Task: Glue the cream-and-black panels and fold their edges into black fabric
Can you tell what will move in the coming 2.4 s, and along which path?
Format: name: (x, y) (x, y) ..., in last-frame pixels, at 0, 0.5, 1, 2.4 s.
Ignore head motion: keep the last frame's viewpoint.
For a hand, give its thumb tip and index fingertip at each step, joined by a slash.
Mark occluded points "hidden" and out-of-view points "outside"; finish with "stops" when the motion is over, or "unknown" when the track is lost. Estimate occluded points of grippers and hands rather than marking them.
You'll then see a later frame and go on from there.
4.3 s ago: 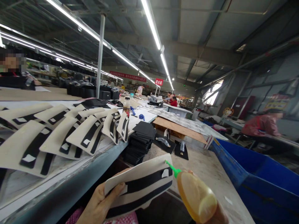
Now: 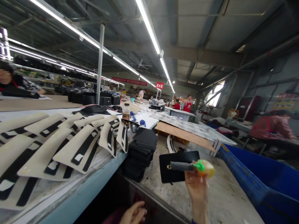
glue bottle with green nozzle: (206, 169) (190, 181) (190, 183) (178, 183)
black panel with handle and striped cream back: (178, 166) (169, 187) (169, 184) (157, 206)
cream panel with black stripes: (122, 136) (124, 133) (136, 125) (136, 127)
left hand: (146, 202)/(147, 198) (142, 130)/(138, 124) (142, 128)/(139, 126) (148, 180)/(149, 159)
right hand: (208, 171)/(198, 164) (193, 182)/(185, 176) (192, 184)/(185, 178) (176, 197)/(175, 191)

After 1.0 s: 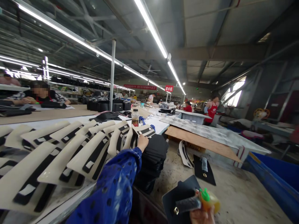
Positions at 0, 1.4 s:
glue bottle with green nozzle: (209, 202) (192, 204)
black panel with handle and striped cream back: (182, 200) outside
left hand: (150, 135)/(147, 132) (155, 197)/(157, 171)
right hand: (212, 203)/(202, 194) (190, 223)/(188, 214)

